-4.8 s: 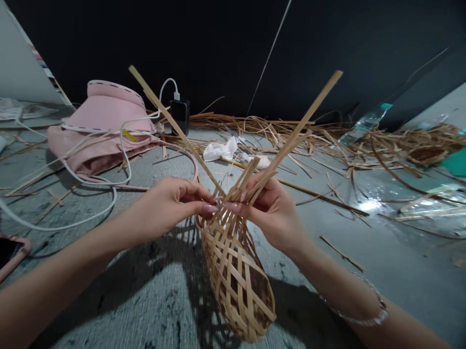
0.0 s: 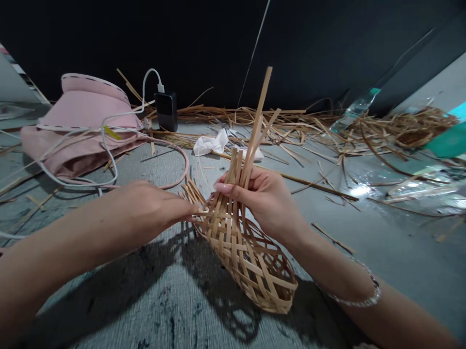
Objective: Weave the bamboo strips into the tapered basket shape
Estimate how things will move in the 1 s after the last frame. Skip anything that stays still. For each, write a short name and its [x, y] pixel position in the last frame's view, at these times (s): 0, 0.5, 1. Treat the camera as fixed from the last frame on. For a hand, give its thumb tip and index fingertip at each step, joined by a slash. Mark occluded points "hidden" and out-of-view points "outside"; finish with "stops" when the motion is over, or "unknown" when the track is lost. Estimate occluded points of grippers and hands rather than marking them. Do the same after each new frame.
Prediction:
partly woven bamboo basket: [242, 250] [238, 240] [234, 239]
right hand: [212, 184]/[218, 187] [208, 190]/[215, 189] [202, 199]/[203, 196]

